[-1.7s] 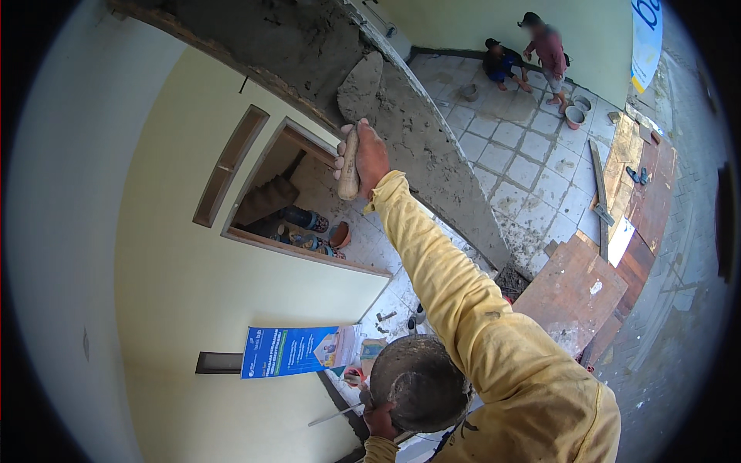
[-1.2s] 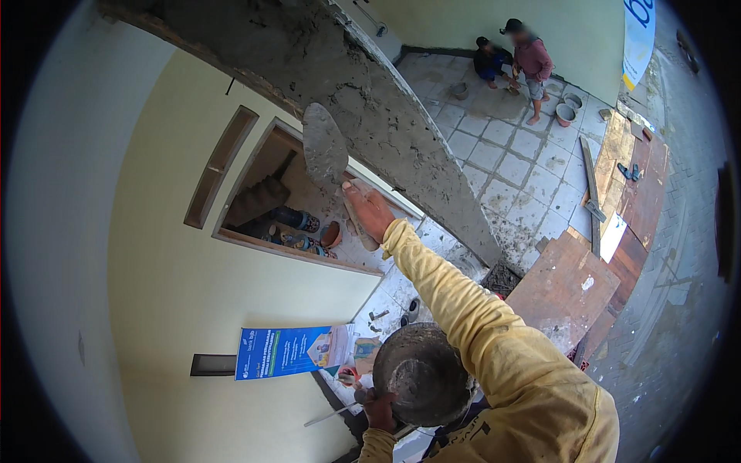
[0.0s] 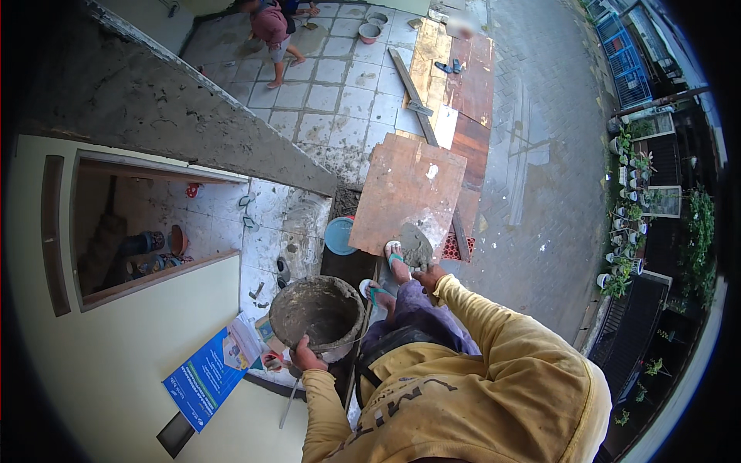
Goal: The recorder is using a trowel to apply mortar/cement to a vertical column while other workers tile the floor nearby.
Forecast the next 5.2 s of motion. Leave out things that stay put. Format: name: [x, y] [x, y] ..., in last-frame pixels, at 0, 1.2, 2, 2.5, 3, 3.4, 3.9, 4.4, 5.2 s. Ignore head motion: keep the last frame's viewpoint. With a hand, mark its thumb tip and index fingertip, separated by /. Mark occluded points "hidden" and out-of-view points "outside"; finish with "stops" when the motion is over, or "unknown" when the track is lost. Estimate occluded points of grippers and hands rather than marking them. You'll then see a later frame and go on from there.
mortar trowel with wooden handle: [418, 257] [462, 263] [455, 265] [441, 265] [443, 268] [444, 274] [450, 282] [449, 286] [452, 292]
black mortar-stained bucket: [316, 317] [331, 344] [343, 264] stops
left hand: [303, 335]/[299, 333] [321, 384]/[319, 393] [368, 373]/[364, 376] [389, 370]/[393, 366] [382, 379]/[387, 382] [354, 349]/[359, 354] [361, 340]/[362, 342] [345, 322]/[343, 323] [266, 208]/[253, 206]
right hand: [412, 274]/[421, 278] [457, 274]/[466, 275] [452, 276]/[461, 278] [440, 278]/[449, 280] [440, 282]/[449, 282] [439, 286]/[447, 288] [445, 295]/[453, 296] [444, 299]/[453, 301] [444, 301]/[451, 302]

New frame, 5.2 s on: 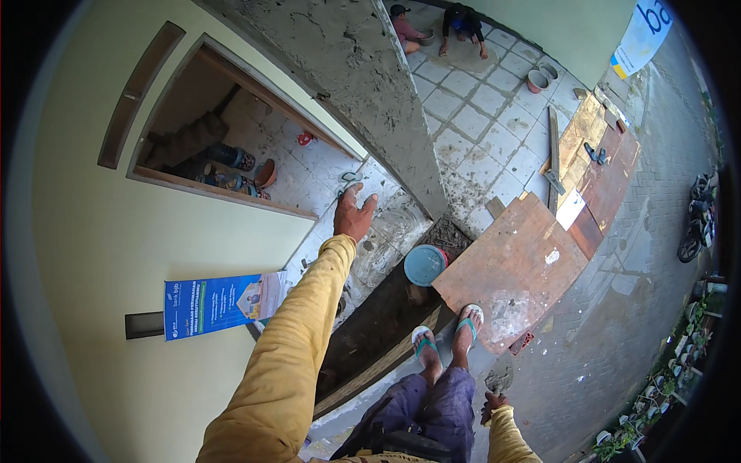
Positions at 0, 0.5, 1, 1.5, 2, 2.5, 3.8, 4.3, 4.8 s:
mortar trowel with wooden handle: [498, 388] [491, 371] [494, 354] [505, 303] [496, 297] [500, 293] [535, 339] [537, 333] [616, 286]
reddish-brown plywood sheet with white stains: [512, 271] [512, 271] [512, 271] [512, 271] [512, 271] [512, 271] [505, 282] [504, 276] [531, 246]
left hand: [376, 199]/[361, 187] [397, 319]/[389, 313] [389, 349]/[382, 345] [392, 346]/[386, 341] [398, 336]/[393, 330] [403, 333]/[399, 327] [450, 274]/[438, 261] [444, 257]/[435, 259] [479, 197]/[467, 194]
right hand: [486, 393]/[489, 396] [480, 380]/[485, 385] [480, 365]/[490, 366] [491, 317]/[500, 320] [484, 306]/[486, 314] [489, 308]/[492, 307] [524, 332]/[523, 337] [535, 323]/[532, 324] [610, 274]/[607, 276]

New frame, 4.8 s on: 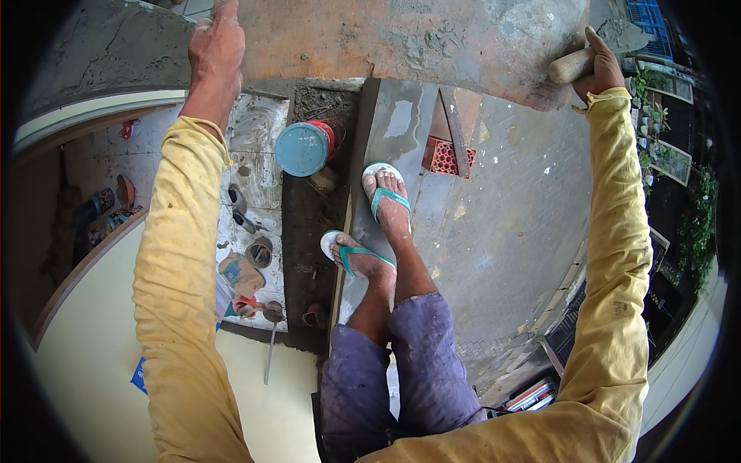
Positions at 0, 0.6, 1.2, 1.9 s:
mortar trowel with wooden handle: [602, 49] [575, 233] [379, 204] [358, 209]
reddish-brown plywood sheet with white stains: [411, 23] [364, 200] [300, 300] [292, 286]
left hand: outside/[229, 16] [232, 325]/[246, 329] [285, 377]/[297, 388] [301, 364]/[311, 376]
right hand: [584, 30]/[577, 36] [567, 248]/[547, 240] [359, 233]/[367, 237] [330, 231]/[349, 224]

